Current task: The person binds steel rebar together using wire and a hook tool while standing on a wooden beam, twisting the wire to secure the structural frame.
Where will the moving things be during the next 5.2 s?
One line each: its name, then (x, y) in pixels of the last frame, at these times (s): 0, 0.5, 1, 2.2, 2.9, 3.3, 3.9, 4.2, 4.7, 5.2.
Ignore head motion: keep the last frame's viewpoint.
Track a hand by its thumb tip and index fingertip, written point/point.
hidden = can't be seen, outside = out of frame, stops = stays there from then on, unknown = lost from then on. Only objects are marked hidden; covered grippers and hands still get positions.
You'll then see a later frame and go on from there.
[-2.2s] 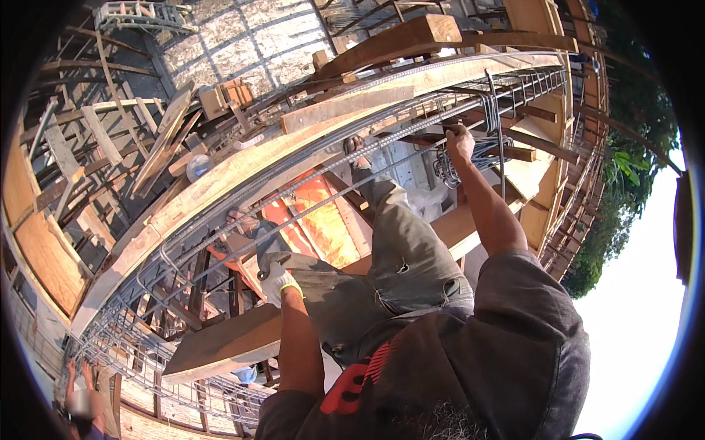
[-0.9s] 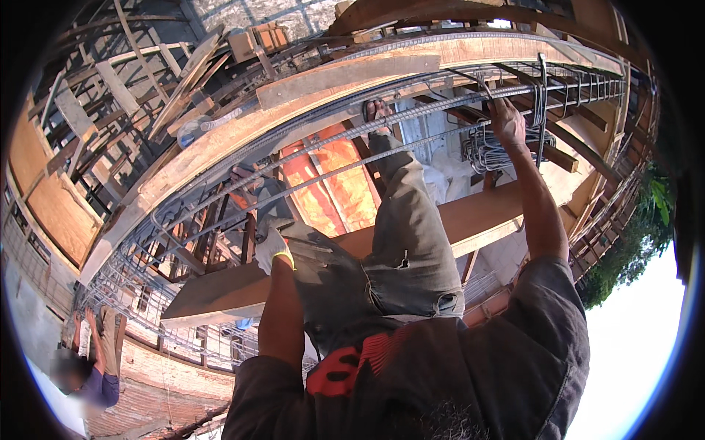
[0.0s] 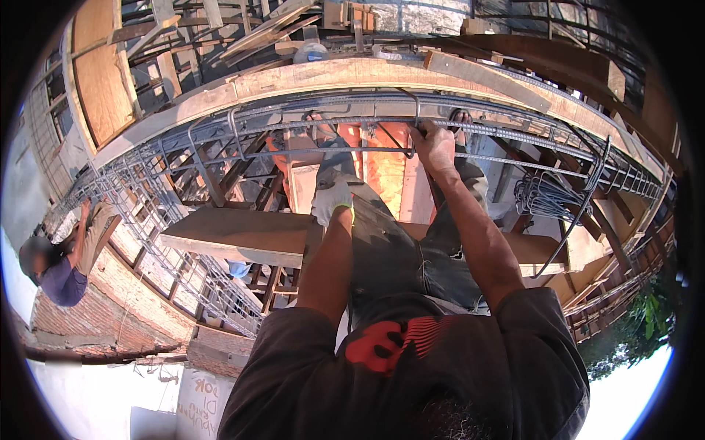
metal tying pliers: (327, 181) (329, 181) (332, 181) (322, 184) (312, 184) (352, 210) (504, 153) (503, 153) (531, 160) (609, 59)
rectangular steel stirrup: (416, 111) (332, 111) (308, 111) (297, 128) stops
rectangular steel stirrup: (593, 164) (593, 164) (593, 164) (593, 164) (591, 158) (583, 167) (582, 163) (579, 160) (588, 161) (576, 135)
left hand: (340, 177)/(324, 193) (338, 174)/(330, 192) (336, 175)/(331, 192) (339, 179)/(332, 194) (330, 175)/(325, 184) (350, 189)/(351, 193) (503, 160)/(501, 146) (504, 158)/(500, 148) (534, 162)/(534, 151) (611, 62)/(614, 49)
right hand: (409, 129)/(418, 130) (336, 124)/(348, 125) (319, 121)/(331, 127) (518, 142)/(520, 140) (584, 170)/(585, 168) (577, 185)/(578, 182) (572, 176)/(571, 178) (568, 177)/(571, 179) (576, 172)/(580, 172) (565, 138)/(566, 138)

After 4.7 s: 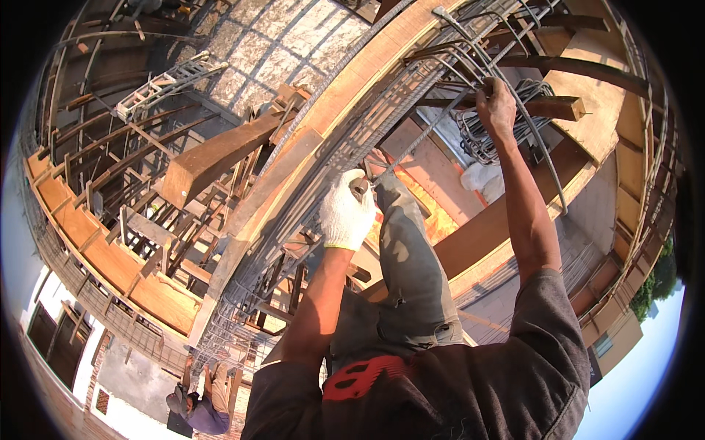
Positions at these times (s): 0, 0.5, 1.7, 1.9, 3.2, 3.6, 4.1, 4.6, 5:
metal tying pliers: (359, 187) (175, 154) (191, 137) (198, 135) hidden hidden (284, 325) (305, 299) (308, 292)
rectangular steel stirrup: (454, 68) (410, 67) (414, 85) (397, 107) (312, 212) (311, 215) (300, 217) (304, 222) (315, 213)
left hand: (365, 185)/(357, 174) (181, 143)/(166, 139) (195, 143)/(180, 136) (199, 138)/(182, 131) (219, 127)/(204, 122) (180, 141)/(180, 135) (289, 323)/(284, 319) (305, 297)/(303, 298) (307, 290)/(307, 295)
right hand: (464, 92)/(471, 83) (413, 82)/(419, 77) (435, 102)/(435, 95) (412, 119)/(415, 113) (324, 213)/(329, 210) (315, 219)/(322, 212) (312, 219)/(317, 215) (313, 211)/(325, 211) (292, 208)/(300, 194)

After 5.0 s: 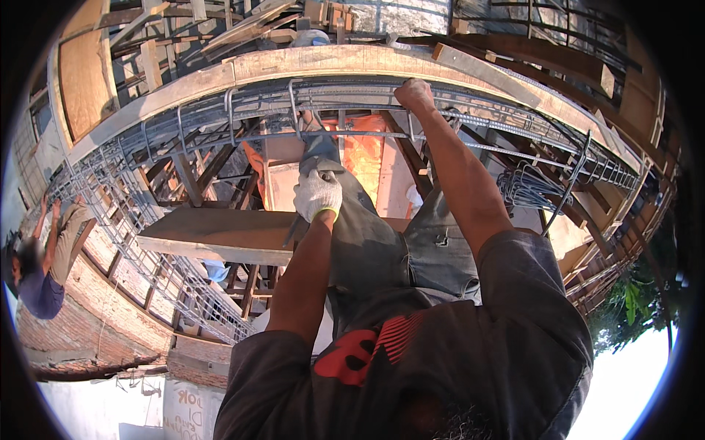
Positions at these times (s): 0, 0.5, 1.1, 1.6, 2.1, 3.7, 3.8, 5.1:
metal tying pliers: (325, 176) (322, 178) (323, 175) (321, 175) (319, 174) (595, 63) (594, 61) (586, 57)
rectangular steel stirrup: (409, 113) (421, 119) (402, 112) (375, 116) (372, 116) hidden hidden hidden
rectangular steel stirrup: hidden hidden hidden hidden hidden (573, 150) (573, 150) (543, 137)
left hand: (331, 173)/(318, 178) (326, 176)/(314, 181) (323, 175)/(313, 177) (321, 174)/(312, 175) (323, 174)/(313, 177) (599, 67)/(600, 57) (597, 65)/(598, 56) (587, 62)/(586, 54)
right hand: (399, 90)/(409, 88) (414, 91)/(418, 92) (388, 85)/(397, 83) (370, 82)/(382, 82) (364, 81)/(375, 85) (562, 156)/(564, 155) (560, 153)/(561, 151) (525, 145)/(531, 138)

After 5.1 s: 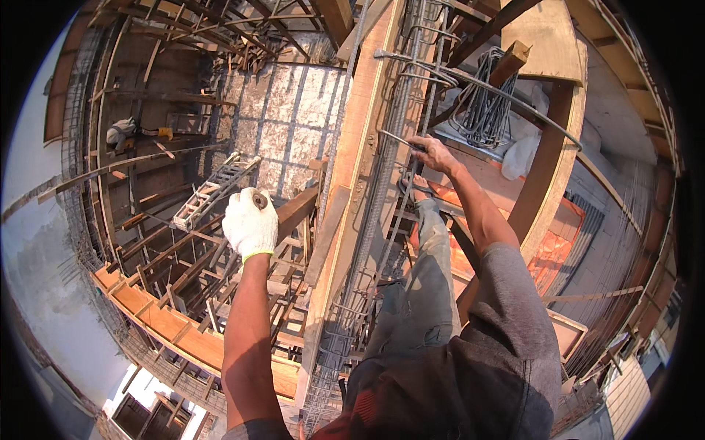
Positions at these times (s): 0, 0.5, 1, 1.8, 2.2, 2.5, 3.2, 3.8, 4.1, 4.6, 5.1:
metal tying pliers: (260, 200) hidden hidden (356, 357) (406, 333) (403, 329) (297, 337) (240, 225) (241, 219) (244, 211) (244, 211)
rectangular steel stirrup: (397, 139) (378, 210) (386, 213) (365, 238) (366, 246) (364, 251) hidden hidden hidden hidden hidden
rectangular steel stirrup: (424, 77) (424, 77) (424, 77) (424, 77) (424, 77) (424, 77) (424, 77) (399, 106) (405, 88) (400, 119) (397, 136)
left hand: (264, 194)/(257, 198) (266, 192)/(257, 192) (258, 189)/(258, 187) (359, 348)/(354, 350) (405, 330)/(402, 331) (403, 327)/(401, 329) (295, 316)/(288, 316) (240, 214)/(231, 214) (242, 211)/(232, 210) (246, 207)/(236, 206) (245, 211)/(242, 211)
right hand: (412, 154)/(405, 141) (395, 226)/(388, 214) (396, 238)/(392, 224) (372, 243)/(361, 235) (367, 252)/(360, 243) (366, 257)/(361, 248) (424, 130)/(421, 119) (411, 107)/(411, 103) (421, 98)/(417, 90) (419, 125)/(409, 118) (412, 146)/(407, 138)

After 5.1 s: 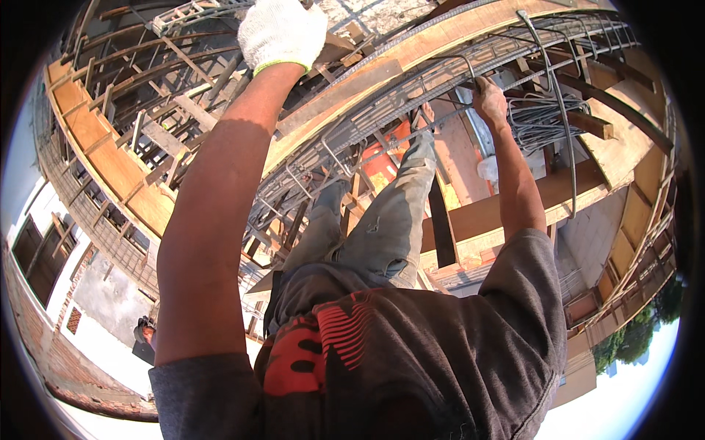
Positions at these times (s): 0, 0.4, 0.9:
left hand: (305, 1)/(298, 1) (305, 7)/outside outside
right hand: (475, 89)/(476, 80) (473, 95)/(469, 86) (457, 99)/(466, 85)

